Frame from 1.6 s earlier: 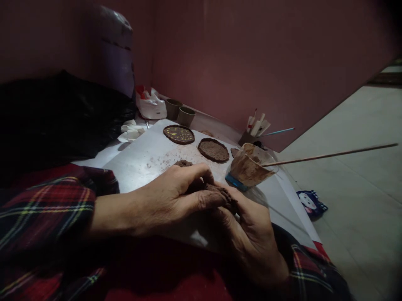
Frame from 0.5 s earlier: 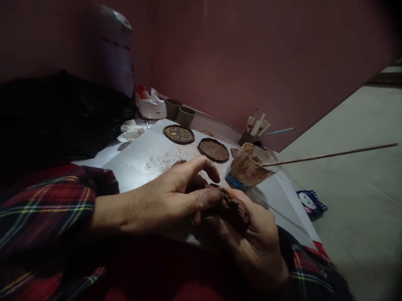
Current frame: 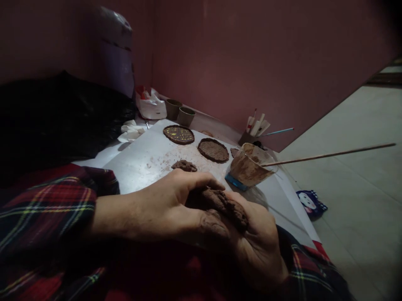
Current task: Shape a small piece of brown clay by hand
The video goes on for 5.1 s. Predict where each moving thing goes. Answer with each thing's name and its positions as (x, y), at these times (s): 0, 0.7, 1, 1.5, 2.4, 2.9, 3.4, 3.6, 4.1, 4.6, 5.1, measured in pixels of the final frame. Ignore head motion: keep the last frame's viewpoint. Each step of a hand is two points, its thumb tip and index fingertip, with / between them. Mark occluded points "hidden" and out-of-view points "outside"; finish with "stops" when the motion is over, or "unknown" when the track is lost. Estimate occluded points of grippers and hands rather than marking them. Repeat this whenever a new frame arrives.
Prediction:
hand-shaped piece of brown clay: (225, 206) (217, 202) (220, 202) (221, 209) (216, 212) (222, 209) stops
left hand: (227, 228)/(236, 202) (233, 213)/(229, 200) (233, 209)/(231, 196) (221, 210)/(229, 196) (200, 204)/(226, 194) (210, 206)/(232, 189) (211, 206)/(236, 187) (216, 206)/(235, 186) (214, 205)/(235, 191) (216, 202)/(235, 187) (214, 202)/(233, 189)
right hand: (208, 215)/(204, 199) (211, 211)/(204, 203) (211, 211)/(205, 198) (212, 210)/(205, 198) (208, 220)/(206, 193) (207, 216)/(209, 187) (208, 217)/(209, 189) (208, 216)/(209, 188) (208, 216)/(208, 190) (209, 212)/(214, 189) (208, 213)/(211, 191)

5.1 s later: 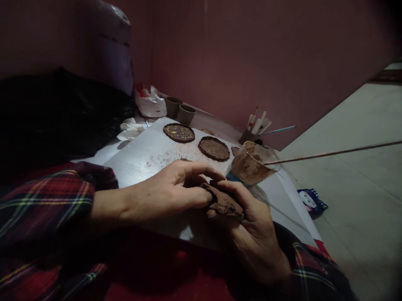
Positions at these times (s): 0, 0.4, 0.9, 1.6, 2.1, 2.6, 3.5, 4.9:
hand-shaped piece of brown clay: (224, 204) (221, 205) (221, 208) (218, 208) (215, 210) (214, 210) (219, 207) (217, 208)
left hand: (213, 197)/(233, 185) (210, 199)/(228, 188) (209, 203)/(230, 189) (210, 205)/(229, 195) (203, 204)/(225, 196) (199, 204)/(226, 194) (212, 201)/(227, 190) (205, 206)/(230, 194)
right hand: (208, 209)/(211, 186) (208, 211)/(210, 189) (209, 212)/(209, 191) (211, 215)/(207, 192) (208, 216)/(205, 193) stops

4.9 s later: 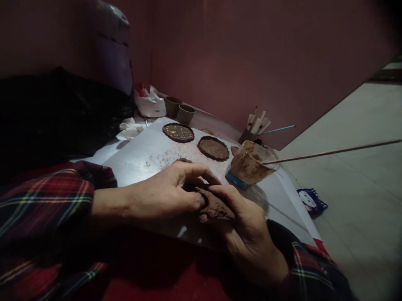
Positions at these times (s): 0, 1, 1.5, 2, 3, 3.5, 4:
hand-shaped piece of brown clay: (215, 207) (217, 203) (218, 204) (218, 206) (215, 209) (223, 188) (210, 169)
left hand: (204, 205)/(228, 193) (209, 202)/(227, 191) (214, 199)/(226, 187) (209, 202)/(230, 191) (206, 206)/(221, 194) (226, 209)/(232, 170) (215, 181)/(221, 165)
right hand: (207, 212)/(204, 194) (207, 209)/(204, 193) (205, 210)/(204, 191) (206, 211)/(205, 195) (204, 215)/(201, 194) (228, 189)/(220, 176) (303, 188)/(287, 167)

